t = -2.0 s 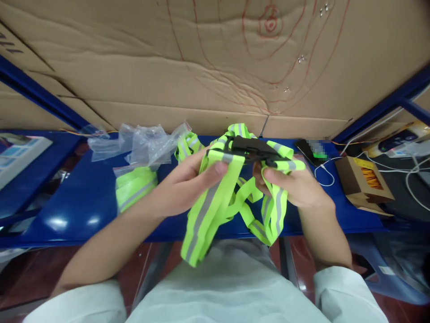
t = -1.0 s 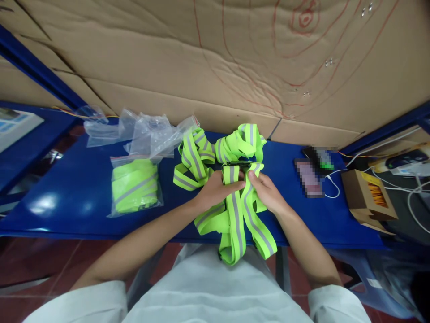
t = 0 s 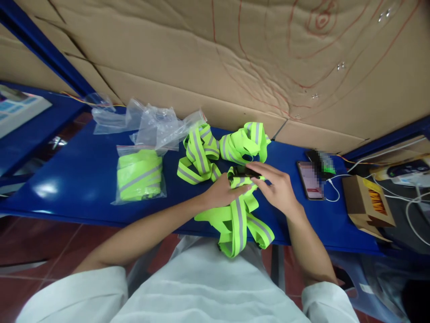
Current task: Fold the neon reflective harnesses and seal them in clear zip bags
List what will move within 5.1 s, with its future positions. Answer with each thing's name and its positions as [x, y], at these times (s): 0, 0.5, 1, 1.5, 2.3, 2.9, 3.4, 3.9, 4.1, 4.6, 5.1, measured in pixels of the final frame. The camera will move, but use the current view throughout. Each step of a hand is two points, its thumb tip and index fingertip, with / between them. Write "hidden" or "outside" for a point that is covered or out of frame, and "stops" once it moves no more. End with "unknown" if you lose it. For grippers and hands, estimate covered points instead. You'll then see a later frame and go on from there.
neon reflective harness: [237, 206] [239, 196] [236, 204] [237, 204] [247, 202] [235, 208] [243, 200] [256, 193] [266, 191] [281, 187] [295, 187]
left hand: [253, 188]/[255, 182] [259, 205]/[258, 204] [256, 198]/[257, 198] [257, 207]/[256, 200] [257, 215]/[262, 212] [252, 205]/[255, 202] [252, 206]/[255, 198] [261, 212]/[260, 200] [260, 202]/[259, 210] [251, 205]/[252, 203] [246, 201]/[247, 200]
right hand: [251, 180]/[245, 168] [261, 162]/[267, 177] [249, 183]/[243, 170] [245, 186]/[245, 183] [261, 175]/[251, 178] [239, 210]/[236, 175] [250, 186]/[245, 172] [263, 174]/[262, 162] [280, 163]/[279, 159] [313, 154]/[303, 151] [330, 152]/[316, 152]

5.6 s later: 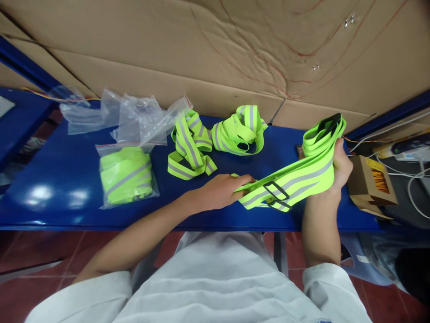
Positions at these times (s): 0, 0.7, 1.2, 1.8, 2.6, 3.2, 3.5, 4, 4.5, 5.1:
neon reflective harness: [301, 175] [301, 137] [257, 183] [249, 181] [265, 182] [256, 191] [257, 188] [253, 191] [249, 184] [261, 183]
left hand: [245, 192]/[252, 184] [298, 203]/[299, 192] [258, 208]/[261, 204] [259, 206]/[258, 196] [262, 213]/[261, 213] [251, 208]/[244, 210] [258, 215]/[260, 202] [255, 209]/[252, 209] [256, 206]/[255, 195] [265, 214]/[268, 204]
right hand: [337, 137]/[322, 133] [302, 130]/[302, 110] [258, 163]/[251, 156] [241, 182]/[240, 162] [268, 165]/[262, 158] [263, 171]/[257, 171] [262, 165]/[257, 168] [261, 174]/[253, 166] [244, 186]/[249, 165] [258, 174]/[265, 161]

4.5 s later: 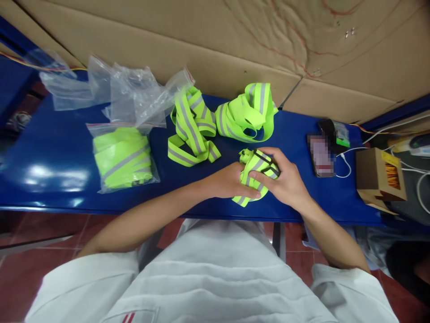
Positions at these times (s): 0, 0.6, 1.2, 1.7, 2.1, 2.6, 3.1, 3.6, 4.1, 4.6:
neon reflective harness: [255, 174] [269, 174] [276, 175] [282, 169] [277, 171] [275, 175] [271, 181] [278, 177] [286, 171] [276, 194]
left hand: [263, 198]/[261, 185] [273, 207]/[275, 196] [272, 206]/[275, 209] [270, 209]/[277, 175] [272, 200]/[278, 196] [264, 195]/[268, 199] [266, 205]/[274, 211] [266, 208]/[276, 210] [260, 194]/[265, 201] [271, 215]/[269, 228]
right hand: [250, 175]/[256, 153] [268, 164]/[276, 149] [284, 156]/[271, 159] [292, 156]/[298, 152] [286, 150]/[282, 150] [280, 156]/[262, 158] [282, 157]/[264, 169] [279, 167]/[285, 144] [291, 165]/[306, 139] [280, 173]/[268, 167]

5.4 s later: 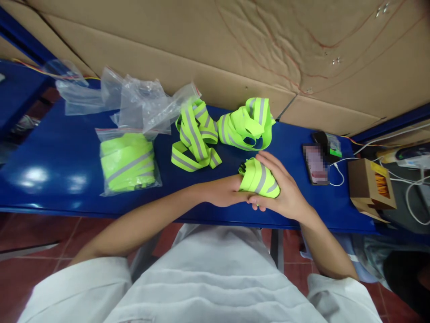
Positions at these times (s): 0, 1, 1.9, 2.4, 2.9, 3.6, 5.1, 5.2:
neon reflective harness: [259, 179] [260, 164] [265, 159] [268, 157] [263, 160] [268, 159] [260, 166] [261, 166]
left hand: [266, 198]/[264, 209] [260, 180]/[261, 193] [254, 170]/[254, 159] [257, 171]/[251, 172] [253, 171]/[245, 177] [260, 173]/[242, 166] [192, 102]/[183, 67] [200, 108]/[188, 68]
right hand: [249, 200]/[256, 156] [254, 167]/[257, 150] [260, 159]/[264, 149] [265, 157]/[270, 144] [258, 163]/[263, 146] [267, 161]/[270, 146] [256, 172]/[256, 154] [259, 171]/[258, 153]

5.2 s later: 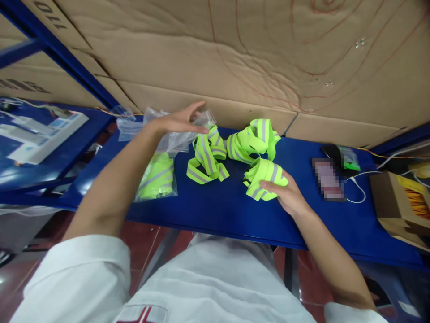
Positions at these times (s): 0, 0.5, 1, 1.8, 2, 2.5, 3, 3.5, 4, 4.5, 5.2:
neon reflective harness: [265, 179] [265, 183] [267, 191] [258, 194] [258, 186] [257, 188] [257, 186] [253, 185] [258, 183] [263, 176] [255, 184]
clear zip bag: [191, 128] [226, 174] [228, 177] [226, 189] [226, 184] [226, 187] [227, 188] [224, 187] [220, 186] [223, 182] [218, 185]
left hand: [211, 131]/[204, 102] [243, 189]/[254, 158] [240, 191]/[249, 162] [248, 211]/[256, 176] [248, 203]/[253, 169] [249, 205]/[253, 171] [249, 209]/[252, 168] [249, 211]/[253, 164] [243, 196]/[251, 170] [246, 191]/[251, 162] [247, 199]/[251, 162]
right hand: [261, 184]/[262, 167] [259, 187]/[259, 170] [261, 195]/[259, 184] [256, 184]/[261, 178] [260, 175]/[265, 172] [260, 179]/[259, 174] [262, 177]/[262, 167] [252, 190]/[256, 167] [255, 185]/[263, 169] [258, 177]/[274, 169] [252, 190]/[265, 177]

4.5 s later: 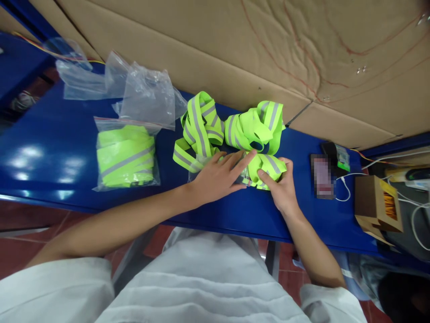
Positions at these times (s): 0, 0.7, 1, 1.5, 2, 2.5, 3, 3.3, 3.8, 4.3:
neon reflective harness: [265, 170] [255, 178] [254, 177] [251, 176] [254, 183] [254, 181] [255, 182] stops
clear zip bag: [218, 173] [213, 176] [213, 177] [213, 183] [213, 187] [213, 189] [211, 190] stops
left hand: [243, 184]/[254, 153] [243, 193]/[254, 153] [247, 206]/[260, 153] [242, 188]/[246, 157] [248, 196]/[250, 157] [246, 199]/[253, 160] [248, 194]/[240, 165] [250, 199]/[241, 177] [254, 193]/[245, 179] [248, 187]/[244, 178]
right hand: [260, 171]/[276, 163] [251, 185]/[267, 172] [249, 182]/[265, 171] [252, 184]/[260, 170] [259, 190]/[264, 178] [253, 188]/[258, 158] [255, 187]/[257, 174] [253, 192]/[257, 162] [255, 181]/[255, 167] [251, 189]/[255, 172]

